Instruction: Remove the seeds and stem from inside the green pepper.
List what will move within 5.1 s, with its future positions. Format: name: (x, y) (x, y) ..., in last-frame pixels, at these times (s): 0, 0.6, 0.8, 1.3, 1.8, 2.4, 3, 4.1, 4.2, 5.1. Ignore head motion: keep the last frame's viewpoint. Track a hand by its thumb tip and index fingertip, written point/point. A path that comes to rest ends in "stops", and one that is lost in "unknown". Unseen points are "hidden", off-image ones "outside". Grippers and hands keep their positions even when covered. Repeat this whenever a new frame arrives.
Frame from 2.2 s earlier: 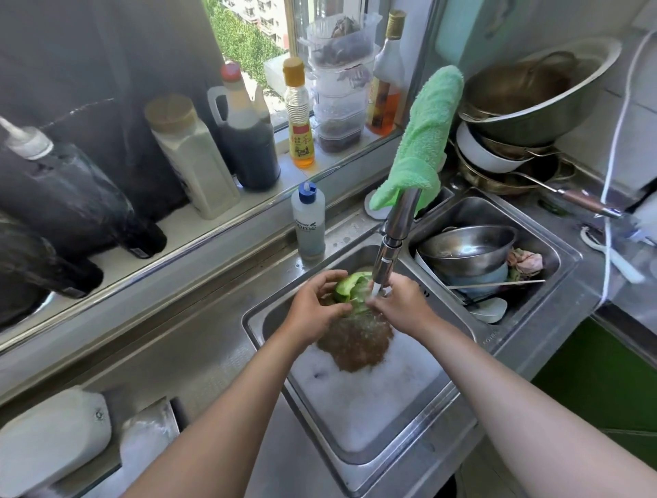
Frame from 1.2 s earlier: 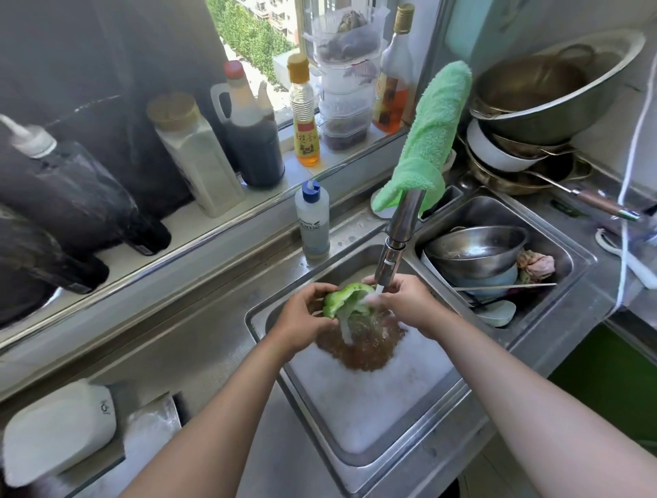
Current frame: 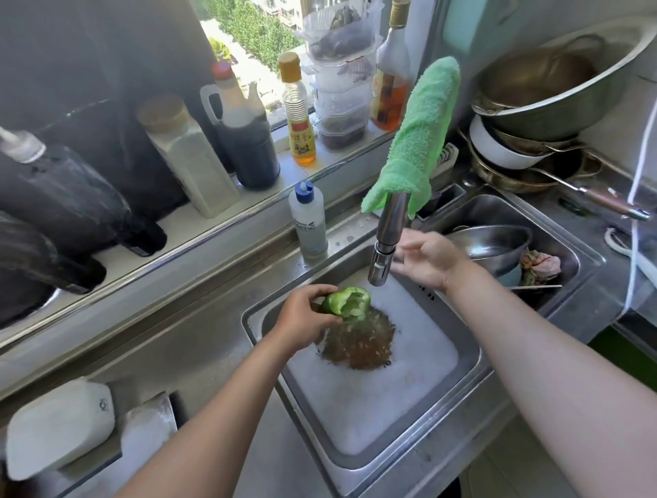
green pepper half: (348, 303) (338, 319) (328, 323) (341, 341) (328, 307) (339, 305) (156, 431) outside stops
left hand: (342, 324)/(339, 292) (326, 344)/(326, 303) (318, 346)/(322, 308) (309, 347)/(309, 311) (313, 320)/(317, 292) (296, 335)/(302, 308) (125, 448)/(149, 422) outside outside outside
right hand: (398, 253)/(384, 234) (338, 332)/(342, 315) (319, 343)/(342, 316) (325, 373)/(349, 340) (316, 329)/(338, 295) (329, 330)/(351, 304) (126, 484)/(158, 420) outside outside outside

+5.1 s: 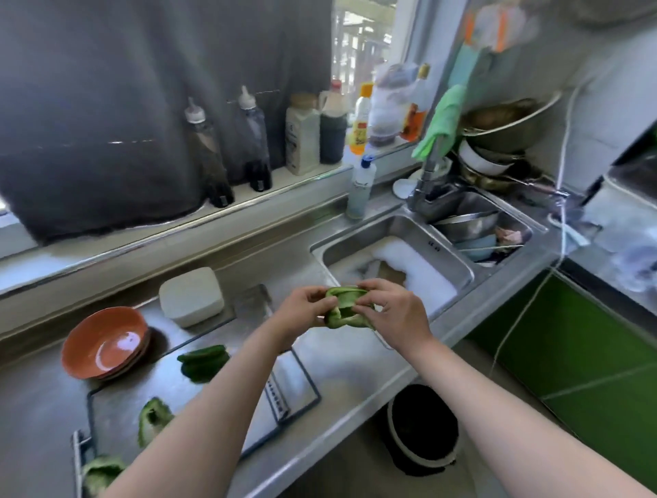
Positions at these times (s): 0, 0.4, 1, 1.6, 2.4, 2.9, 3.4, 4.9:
green pepper half: (347, 307) (456, 310) (478, 322) (356, 318) (160, 379) (168, 383) stops
green pepper half: (154, 420) (154, 420) (154, 420) (154, 420) (154, 420) (152, 431) (179, 397) (472, 342)
left hand: (334, 303)/(339, 298) (442, 306)/(444, 296) (457, 319)/(461, 317) (351, 330)/(354, 325) (147, 424)/(137, 404) (143, 438)/(148, 400) (165, 403)/(158, 383) (473, 351)/(471, 333)
right hand: (357, 312)/(358, 306) (467, 314)/(469, 315) (509, 341)/(495, 339) (358, 318)/(356, 314) (152, 386)/(171, 365) (144, 432)/(168, 424) (175, 400)/(172, 398) (508, 380)/(507, 373)

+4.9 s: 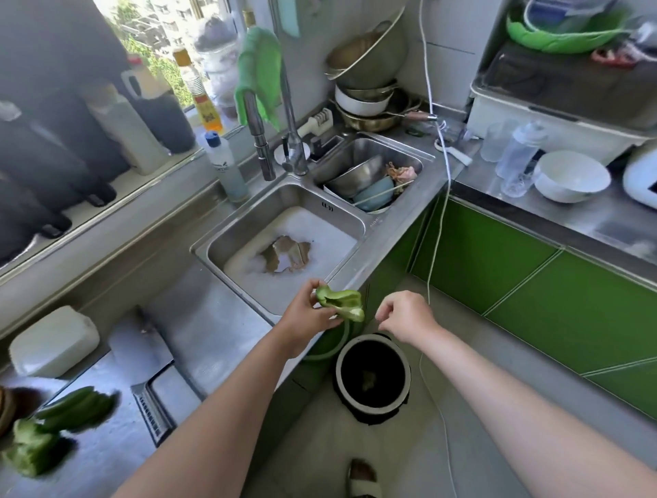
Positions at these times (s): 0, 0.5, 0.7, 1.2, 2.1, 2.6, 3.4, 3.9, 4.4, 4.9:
green pepper half: (341, 303) (348, 301) (342, 298) (192, 348) (12, 494) stops
green pepper half: outside outside outside outside outside outside (267, 318) (348, 307) (348, 315) (350, 309)
left hand: (337, 313)/(330, 296) (342, 310)/(335, 294) (338, 308)/(328, 295) (179, 367)/(171, 352) outside outside (268, 330)/(274, 308) (348, 317)/(347, 300) (340, 319)/(347, 314) (345, 320)/(350, 298)
right hand: (382, 329)/(377, 323) (384, 310)/(367, 297) (356, 307)/(358, 296) (192, 352)/(185, 344) outside/(24, 483) outside (270, 313)/(269, 309) (361, 297)/(373, 310) (403, 321)/(397, 327) (373, 309)/(391, 317)

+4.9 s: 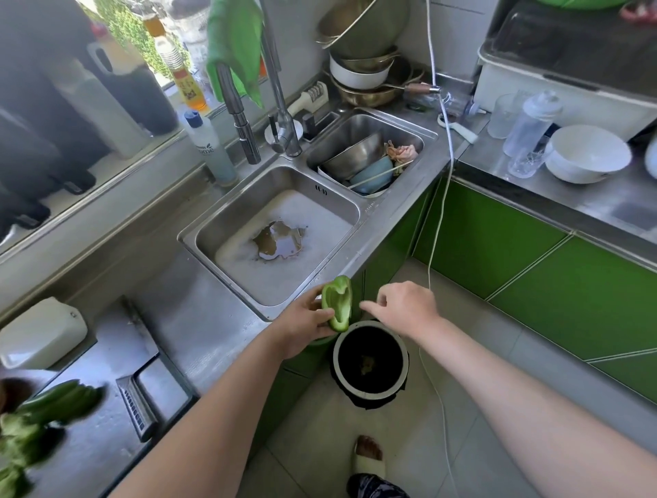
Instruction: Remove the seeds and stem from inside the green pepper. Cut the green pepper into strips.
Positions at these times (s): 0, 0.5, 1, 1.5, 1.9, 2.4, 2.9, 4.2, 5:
green pepper half: (62, 401) (62, 401) (62, 401) (62, 401) (62, 401) (62, 401) (58, 405) (79, 410) (94, 395)
green pepper half: (338, 303) (343, 291) (334, 295) (281, 302) (55, 383) outside outside stops
steel cleaver: (126, 338) (126, 338) (126, 338) (126, 338) (126, 338) (126, 338) (126, 338) (113, 329) (52, 386)
left hand: (332, 315)/(338, 290) (336, 297)/(339, 282) (327, 305)/(328, 276) (280, 301)/(275, 280) (114, 362)/(111, 341) outside/(15, 475) outside/(11, 407) (38, 447)/(57, 399) (74, 429)/(79, 411)
right hand: (362, 302)/(381, 310) (355, 287)/(357, 298) (389, 320)/(371, 302) (294, 293)/(299, 293) (121, 363)/(125, 358) (28, 467)/(28, 471) (38, 408)/(39, 380) (96, 390)/(107, 359) (43, 424)/(54, 420)

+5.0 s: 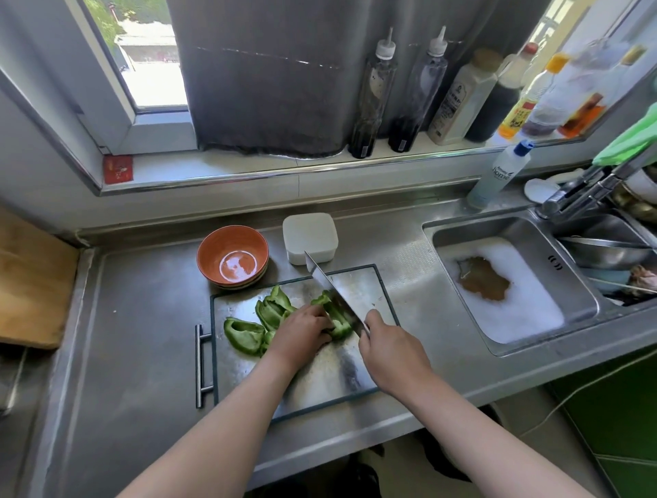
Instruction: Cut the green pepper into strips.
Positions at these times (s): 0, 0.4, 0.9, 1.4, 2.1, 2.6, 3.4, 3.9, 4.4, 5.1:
green pepper half: (334, 314) (339, 314) (339, 315) (340, 317) (334, 324) (339, 338) (338, 354) stops
steel cleaver: (333, 291) (323, 295) (326, 295) (330, 298) (328, 295) (337, 292) (366, 331) (377, 347) (382, 349) (373, 353)
left hand: (331, 335)/(332, 322) (332, 334)/(332, 324) (335, 333)/(335, 323) (337, 333)/(335, 323) (343, 339)/(335, 325) (322, 329)/(330, 316) (333, 358)/(332, 354) (330, 358)/(336, 365) (336, 358)/(334, 354) (338, 356)/(334, 350)
right hand: (364, 328)/(370, 330) (361, 335)/(367, 331) (367, 330)/(365, 326) (370, 332)/(370, 332) (363, 317)/(366, 322) (380, 305)/(384, 315) (401, 357)/(407, 381) (414, 372)/(419, 397) (420, 375)/(427, 399) (413, 375)/(416, 398)

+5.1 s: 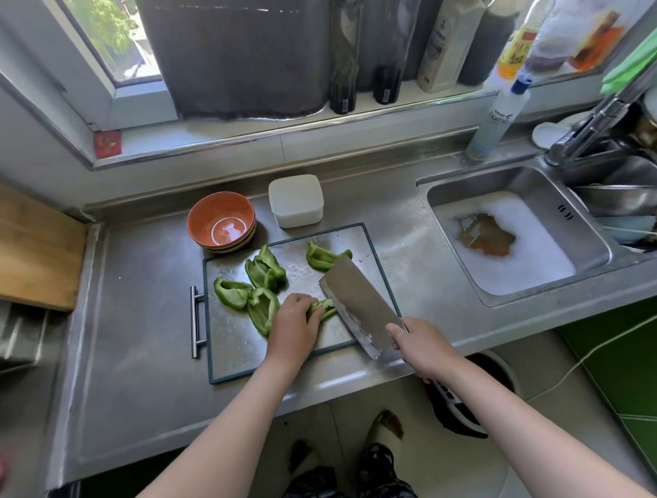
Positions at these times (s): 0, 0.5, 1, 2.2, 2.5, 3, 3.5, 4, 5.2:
green pepper half: (324, 309) (334, 313) (331, 314) (332, 321) (323, 301) (325, 294) (324, 295) (322, 297) (330, 298)
steel cleaver: (358, 306) (373, 309) (366, 311) (370, 279) (363, 285) (363, 295) (364, 299) (361, 301) (339, 292)
left hand: (319, 308)/(316, 303) (325, 314)/(323, 311) (323, 313)/(322, 308) (318, 328)/(332, 304) (320, 305)/(314, 296) (319, 294)/(317, 290) (318, 295)/(315, 293) (319, 294)/(315, 294) (324, 298)/(321, 297)
right hand: (391, 322)/(394, 343) (407, 327)/(414, 348) (398, 328)/(404, 349) (402, 303)/(403, 325) (394, 309)/(401, 334) (393, 317)/(397, 337) (392, 324)/(398, 346) (389, 322)/(391, 342) (379, 322)/(372, 316)

